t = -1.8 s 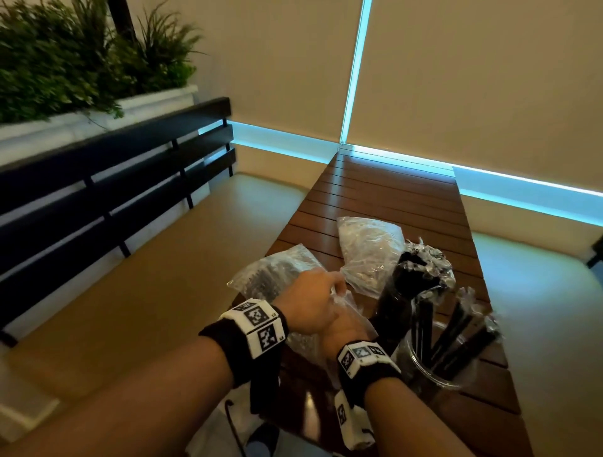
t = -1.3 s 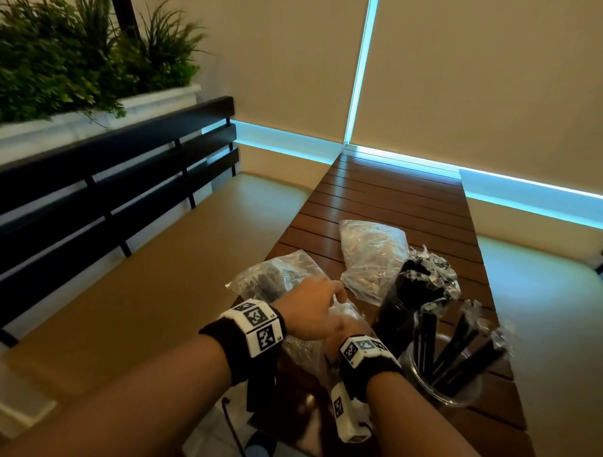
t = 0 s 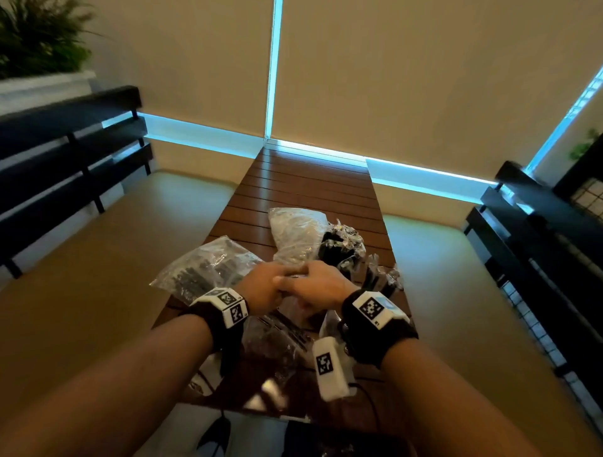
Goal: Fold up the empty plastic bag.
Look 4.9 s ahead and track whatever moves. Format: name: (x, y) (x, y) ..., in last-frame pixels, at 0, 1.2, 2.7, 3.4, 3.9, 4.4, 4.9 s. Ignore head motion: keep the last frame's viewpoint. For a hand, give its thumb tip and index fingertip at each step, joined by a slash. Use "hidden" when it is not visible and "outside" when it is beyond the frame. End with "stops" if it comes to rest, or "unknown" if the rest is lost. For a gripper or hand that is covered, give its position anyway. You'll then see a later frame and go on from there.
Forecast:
clear plastic bag of black straws: (215, 270) (202, 267) (301, 336) stops
bunch of wrapped black straws: (294, 275) (287, 253) (291, 188) (327, 201) (366, 245) (364, 271) hidden
left hand: (293, 291)/(305, 282) (294, 258)/(290, 261) (320, 211)/(295, 217) (366, 210)/(339, 223) (401, 256)/(378, 266) (402, 300)/(365, 239) (403, 266)/(405, 241)
right hand: (273, 279)/(290, 281) (245, 307)/(250, 298) (280, 273)/(275, 244) (409, 183)/(385, 177) (341, 325)/(375, 269) (333, 310)/(354, 291) (332, 307)/(352, 285)

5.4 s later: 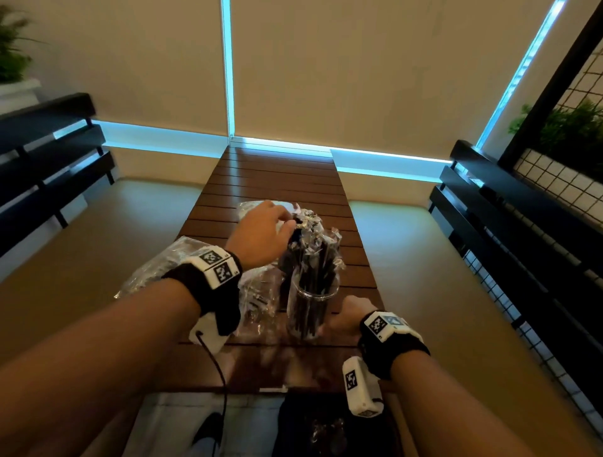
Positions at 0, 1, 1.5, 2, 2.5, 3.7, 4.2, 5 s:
clear plastic bag of black straws: (174, 264) (190, 277) (192, 275) (189, 269) (190, 269) (210, 275) (189, 267) (189, 267)
bunch of wrapped black straws: hidden hidden hidden hidden hidden (285, 241) (244, 181) (269, 166)
left hand: (294, 220)/(293, 221) (186, 317)/(192, 283) (184, 316)/(193, 283) (181, 312)/(187, 272) (184, 307)/(188, 270) (208, 268)/(204, 262) (257, 156)/(271, 178) (298, 173)/(284, 169)
right hand: (319, 331)/(339, 318) (232, 318)/(240, 304) (230, 328)/(231, 302) (219, 298)/(229, 294) (222, 292)/(229, 289) (300, 255)/(305, 245) (257, 225)/(268, 204) (257, 82)/(248, 112)

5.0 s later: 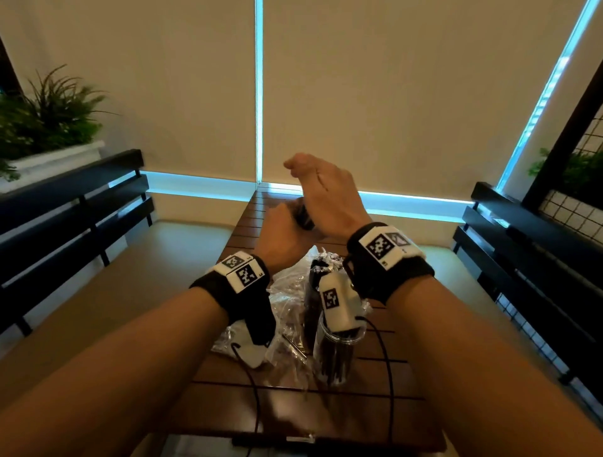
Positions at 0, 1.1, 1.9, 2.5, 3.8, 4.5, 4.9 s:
clear plastic bag of black straws: (281, 325) (281, 325) (281, 325) (281, 325) (224, 309) (222, 313) (216, 312)
bunch of wrapped black straws: (301, 217) (319, 244) (330, 292) hidden hidden hidden hidden
left hand: (328, 224)/(316, 221) (348, 237)/(331, 249) (362, 278)/(332, 234) (355, 316)/(350, 281) (260, 332)/(261, 318) (225, 326)/(225, 309) (223, 337)/(218, 313)
right hand: (298, 157)/(287, 176) (313, 329)/(340, 291) (311, 326)/(338, 300) (327, 324)/(344, 310) (277, 353)/(281, 338) (260, 362)/(263, 351) (251, 372)/(253, 353)

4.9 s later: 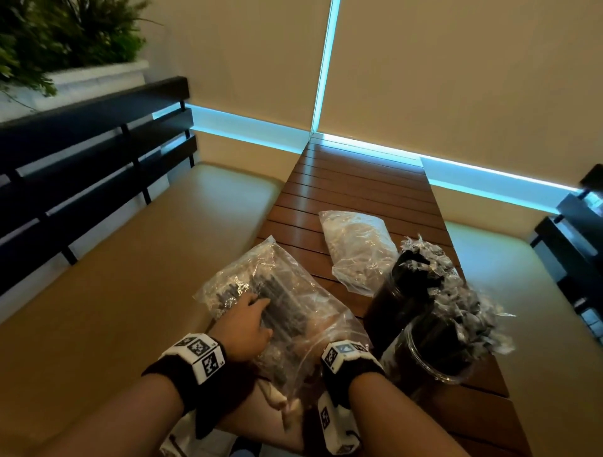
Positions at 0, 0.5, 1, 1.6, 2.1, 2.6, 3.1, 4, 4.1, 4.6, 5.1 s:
clear plastic bag of black straws: (278, 306) (280, 309) (294, 315) (289, 311) (378, 410) stops
bunch of wrapped black straws: hidden hidden hidden (369, 346) (505, 318) (558, 194) (541, 78) (555, 244) (547, 237) (427, 222) (430, 300)
left hand: (275, 325)/(270, 291) (286, 339)/(276, 294) (296, 345)/(284, 303) (294, 333)/(288, 312) (524, 395)/(525, 300) (492, 217)/(481, 206) outside/(577, 135) (539, 275)/(501, 281) (529, 263)/(496, 275) (472, 231)/(448, 259) (464, 306)/(437, 321)
right hand: (305, 373)/(306, 344) (301, 370)/(316, 344) (306, 375)/(320, 356) (402, 379)/(411, 362) (550, 345)/(538, 325) outside (435, 277)/(426, 292) outside outside (450, 346)/(494, 287) (422, 342)/(458, 319)

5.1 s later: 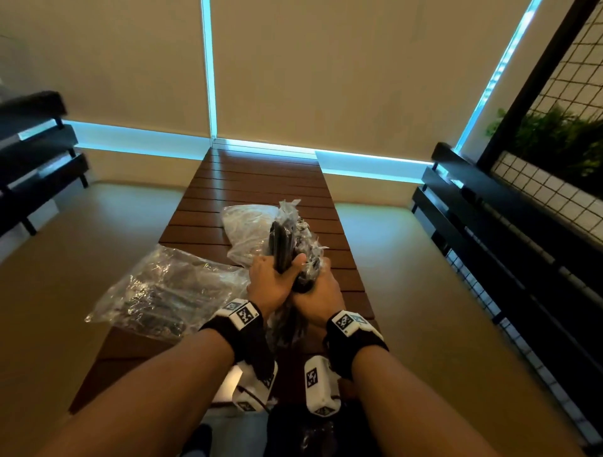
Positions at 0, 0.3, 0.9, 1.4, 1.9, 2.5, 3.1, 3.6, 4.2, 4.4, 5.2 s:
clear plastic bag of black straws: (174, 295) (174, 295) (174, 295) (174, 295) (174, 295) (156, 299) (176, 305) (178, 302) (180, 295) stops
bunch of wrapped black straws: hidden hidden hidden hidden hidden hidden hidden (210, 306) (273, 194) (248, 191) (263, 213)
left hand: (302, 252)/(295, 270) (306, 265)/(293, 261) (326, 228)/(319, 224) (309, 268)/(303, 244) (256, 296)/(223, 277) (211, 301)/(204, 306) (182, 329)/(170, 325) (190, 313)/(176, 304) (228, 235)/(233, 240) (248, 176)/(258, 159) (282, 188)/(282, 211)
right hand: (285, 288)/(309, 265) (276, 290)/(297, 266) (276, 291)/(301, 269) (286, 289)/(298, 271) (297, 343)/(324, 317) (222, 337)/(228, 310) (199, 353)/(204, 345) (224, 320)/(229, 307) (295, 229)/(310, 220) (268, 242)/(278, 232) (280, 294)/(313, 246)

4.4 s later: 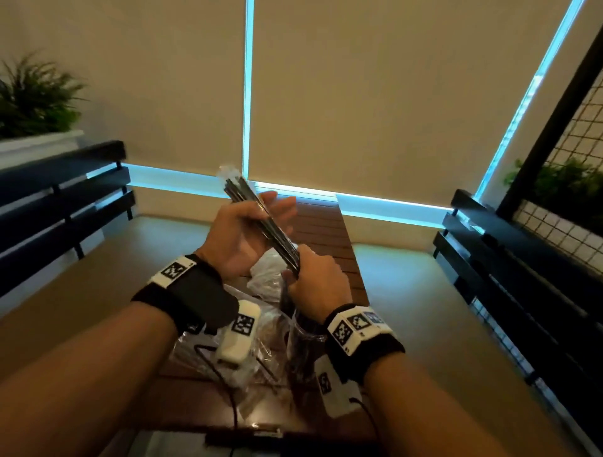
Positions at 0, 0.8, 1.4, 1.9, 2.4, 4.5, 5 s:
clear plastic bag of black straws: (245, 353) (245, 353) (245, 353) (245, 353) (245, 353) (210, 327) (209, 327)
bunch of wrapped black straws: (269, 226) (281, 246) (309, 285) hidden hidden hidden hidden
left hand: (270, 214)/(278, 201) (298, 225)/(297, 245) (330, 291)/(311, 283) (331, 303)/(321, 267) (343, 312)/(336, 266) (197, 353)/(193, 328) (198, 357)/(189, 322)
right hand: (283, 270)/(292, 263) (291, 322)/(325, 279) (301, 317)/(330, 283) (308, 322)/(328, 282) (303, 380)/(313, 364) (239, 366)/(242, 359) (297, 321)/(298, 319)

